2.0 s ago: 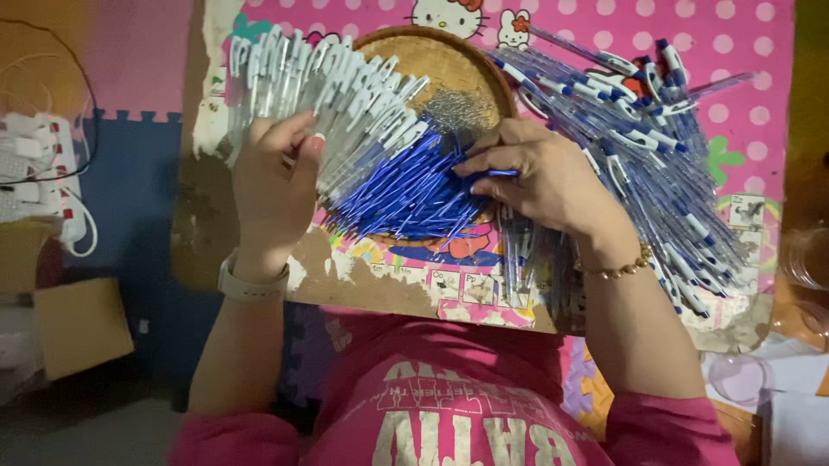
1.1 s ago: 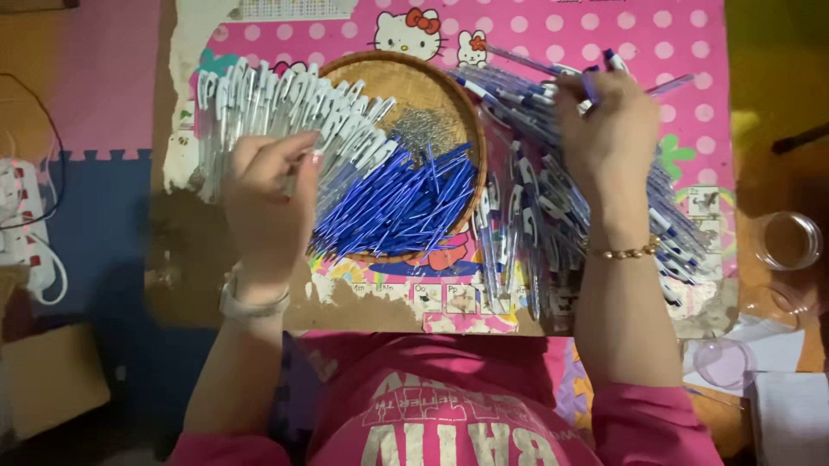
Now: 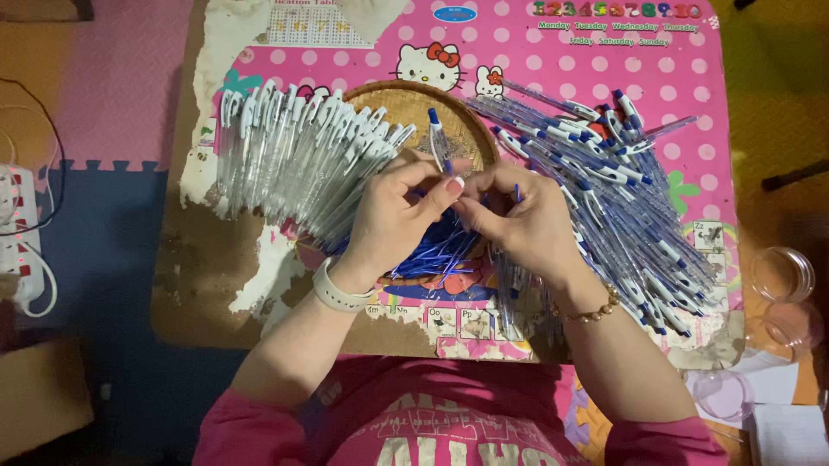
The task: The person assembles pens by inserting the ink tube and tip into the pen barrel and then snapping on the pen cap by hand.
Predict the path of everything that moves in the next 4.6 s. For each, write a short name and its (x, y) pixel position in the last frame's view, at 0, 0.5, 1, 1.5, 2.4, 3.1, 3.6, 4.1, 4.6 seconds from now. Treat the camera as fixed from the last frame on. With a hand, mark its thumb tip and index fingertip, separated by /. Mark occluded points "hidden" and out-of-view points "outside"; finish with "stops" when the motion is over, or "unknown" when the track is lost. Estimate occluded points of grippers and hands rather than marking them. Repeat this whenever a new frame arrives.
thin blue plastic rod: (517, 193) (546, 187) (538, 172) (527, 165) (539, 182) (550, 151) (559, 142) (567, 145) (592, 133)
clear pen barrel with white clip: (444, 160) (460, 181) (468, 186) (469, 194) (464, 192) (461, 174) (463, 170) (472, 161) (432, 140)
blue pen plunger with stem: (434, 119) (450, 122) (460, 126) (466, 133) (446, 131) (516, 142) (514, 150) (505, 151) (515, 140)
left hand: (457, 177)/(455, 168) (467, 192)/(457, 186) (476, 203)/(465, 195) (475, 211)/(463, 203) (473, 204)/(456, 201) (456, 181)/(461, 172) (460, 177)/(463, 160) (450, 153)/(456, 146) (431, 152)/(426, 147)
right hand: (458, 210)/(460, 196) (607, 146)/(519, 172) (495, 171)/(503, 165) (491, 176)/(500, 169) (486, 175)/(503, 173) (517, 144)/(499, 144) (533, 133)/(524, 142) (522, 137)/(530, 139) (551, 124)/(554, 125)

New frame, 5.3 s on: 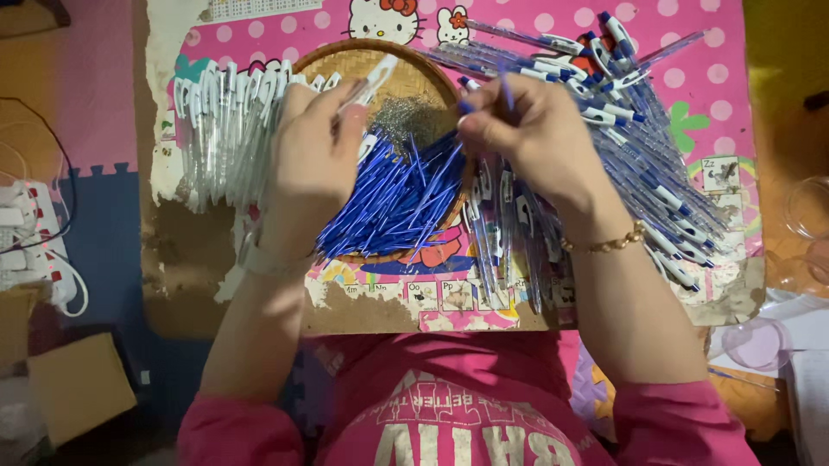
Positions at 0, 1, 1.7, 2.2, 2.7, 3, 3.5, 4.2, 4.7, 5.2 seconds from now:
thin blue plastic rod: (506, 91) (526, 91) (489, 103) (502, 92) (523, 82) (566, 140) (456, 206) (493, 134) (485, 179) (486, 185)
clear pen barrel with white clip: (352, 101) (330, 123) (330, 123) (330, 123) (330, 123) (330, 123) hidden hidden hidden hidden
blue pen plunger with stem: (460, 140) (451, 245) (458, 262) hidden hidden hidden hidden hidden hidden hidden
clear pen barrel with white clip: hidden hidden hidden hidden (530, 106) (528, 92) (366, 116) (411, 145) stops
blue pen plunger with stem: hidden hidden hidden hidden hidden hidden (317, 42) (390, 77) (387, 87) (392, 95)
left hand: (356, 108)/(353, 83) (284, 168)/(278, 155) (441, 255)/(440, 253) (461, 255)/(457, 265) (401, 210)/(394, 210) (409, 215)/(407, 208) (372, 117)/(391, 79) (416, 160)/(414, 108) (423, 158)/(422, 121) (427, 161)/(422, 126)
right hand: (461, 120)/(468, 121) (480, 94)/(483, 99) (484, 110)/(509, 125) (509, 104)/(505, 89) (513, 89)/(507, 66) (537, 66)/(534, 56) (409, 200)/(400, 157) (434, 128)/(444, 120) (415, 152)/(422, 154) (424, 149)/(426, 157)

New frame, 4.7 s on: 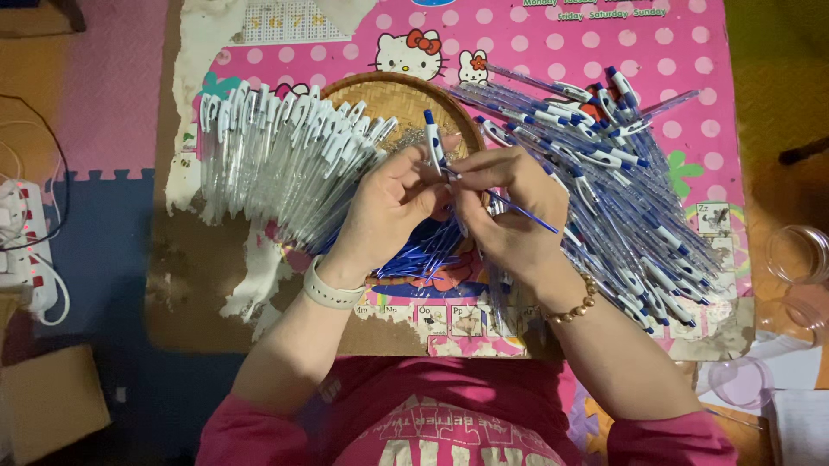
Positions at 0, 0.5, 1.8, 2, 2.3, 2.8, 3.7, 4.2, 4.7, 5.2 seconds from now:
thin blue plastic rod: (518, 210) (518, 215) (555, 124) (553, 130) (552, 125) (541, 119) (556, 125) (565, 112) (559, 113) (555, 115)
clear pen barrel with white clip: (443, 172) (445, 176) (449, 178) (447, 174) (448, 172) (431, 168) (401, 162) (375, 130) stops
blue pen plunger with stem: (429, 119) (432, 127) (503, 139) (503, 138) (502, 135) (493, 161) (483, 135) (487, 130) (481, 136) (479, 137)
left hand: (453, 186)/(453, 152) (455, 189)/(453, 157) (439, 181)/(463, 177) (437, 176)/(465, 175) (431, 176)/(462, 176) (424, 182)/(426, 167) (390, 168)/(391, 159) (370, 151)/(391, 146) (372, 145)/(394, 135) (371, 140)/(401, 132)
right hand: (452, 180)/(460, 183) (460, 178)/(464, 185) (537, 120)/(504, 126) (536, 123)/(500, 126) (532, 120)/(498, 123) (511, 120)/(489, 134) (515, 119)/(507, 113) (526, 108)/(518, 106) (519, 110)/(511, 107) (515, 116)/(505, 109)

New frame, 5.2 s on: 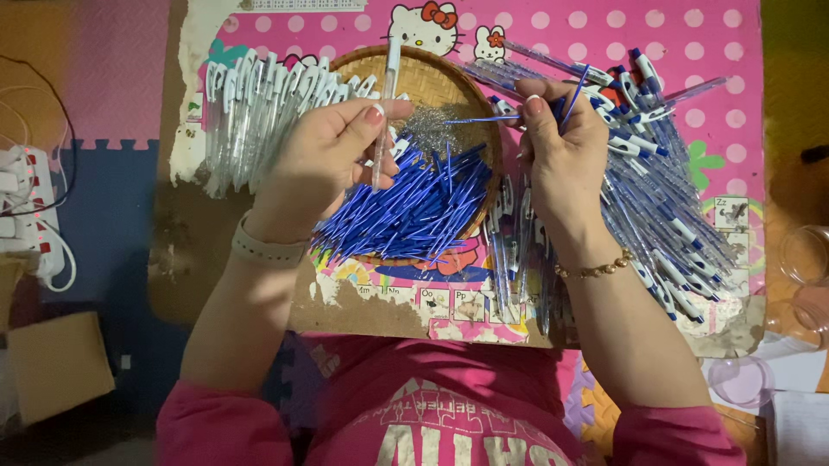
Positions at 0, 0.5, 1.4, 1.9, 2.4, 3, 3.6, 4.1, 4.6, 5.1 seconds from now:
thin blue plastic rod: (574, 98) (571, 97) (566, 97) (601, 80) (483, 159) (428, 202) (558, 99) (572, 94) (565, 126) (555, 129)
clear pen barrel with white clip: (386, 109) (332, 81) (372, 126) hidden hidden hidden hidden hidden hidden hidden
blue pen plunger with stem: (492, 119) (491, 121) (488, 125) (517, 107) (448, 183) hidden hidden hidden hidden hidden
clear pen barrel with white clip: hidden hidden hidden hidden (530, 128) (530, 128) (530, 128) (536, 98) (450, 133) (450, 147)
blue pen plunger with stem: hidden hidden hidden hidden (494, 99) (494, 99) (494, 99) (491, 63) (428, 75) (437, 77)
left hand: (380, 116)/(412, 110) (330, 117)/(354, 110) (399, 137)/(387, 110) (413, 120)/(409, 119) (395, 158)/(393, 145) (384, 204)/(380, 189) (463, 259)/(461, 243) (457, 194)/(459, 181) (465, 145)/(470, 138) (468, 159)/(469, 132)
right hand: (532, 97)/(522, 90) (530, 97)/(518, 93) (523, 99)/(515, 97) (563, 83)/(550, 72) (450, 177)/(435, 164) (418, 216)/(410, 152) (538, 129)/(563, 123) (539, 113)/(556, 112) (539, 111)/(486, 132) (499, 128)/(493, 108)

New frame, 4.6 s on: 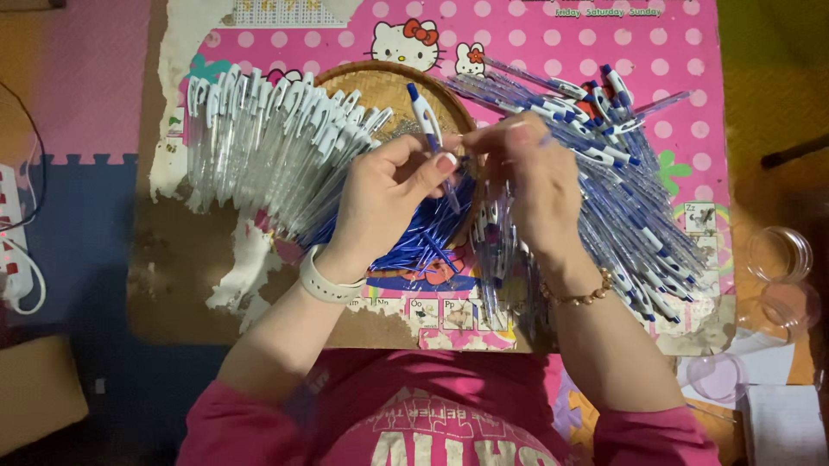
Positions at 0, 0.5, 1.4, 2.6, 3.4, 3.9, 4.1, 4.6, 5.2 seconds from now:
thin blue plastic rod: (544, 140) (534, 143) (522, 141) (594, 83) (577, 94) (580, 93) (571, 100) (612, 86) (502, 136)
clear pen barrel with white clip: (435, 149) (436, 162) (438, 172) (448, 168) (437, 151) (418, 132) (442, 134) (424, 121) (409, 204)
blue pen plunger with stem: (413, 93) (422, 95) (425, 109) (528, 118) (511, 119) (504, 117) (500, 123) (526, 108) (451, 166)
left hand: (449, 159)/(454, 151) (453, 171)/(452, 146) (455, 179)/(447, 149) (438, 168)/(450, 154) (420, 160)/(428, 136) (417, 146)/(406, 121) (434, 143)/(422, 138) (409, 130)/(411, 120) (410, 203)/(417, 188)
right hand: (519, 126)/(469, 145) (481, 142)/(475, 123) (469, 148)/(489, 140) (571, 86)/(560, 95) (536, 100)/(546, 102) (541, 94)/(556, 100) (532, 103)/(543, 104) (571, 87)/(589, 95) (457, 145)/(473, 137)

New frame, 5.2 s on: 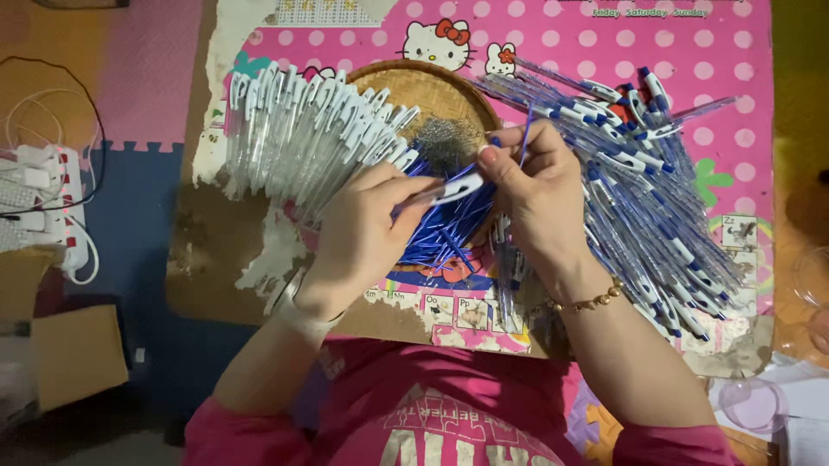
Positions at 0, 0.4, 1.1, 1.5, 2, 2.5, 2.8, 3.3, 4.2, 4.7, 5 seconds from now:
thin blue plastic rod: (525, 137) (515, 149) (504, 151) (486, 164) (472, 167) (476, 167) (501, 159) (422, 314) (440, 318) hidden hidden
clear pen barrel with white clip: (425, 199) (387, 218) (403, 222) (410, 228) (404, 230) (299, 195) (282, 160) hidden hidden hidden hidden
blue pen plunger with stem: (471, 164) (448, 168) (458, 179) (450, 190) (452, 201) (457, 253) (457, 253) hidden hidden hidden hidden
left hand: (429, 199)/(437, 185) (399, 216)/(395, 207) (410, 221)/(413, 210) (422, 230)/(420, 215) (408, 232)/(409, 223) (313, 199)/(326, 182) (272, 182)/(274, 164) (261, 151)/(266, 124) (251, 183)/(249, 160) (316, 203)/(319, 193) (394, 241)/(400, 221)
right hand: (479, 144)/(496, 137) (460, 171)/(471, 159) (453, 184)/(463, 164) (445, 202)/(457, 178) (448, 203)/(456, 197) (458, 204)/(464, 191) (468, 198)/(479, 191) (453, 306)/(449, 307) (448, 295)/(463, 296) (449, 229)/(446, 222) (536, 113)/(557, 109)

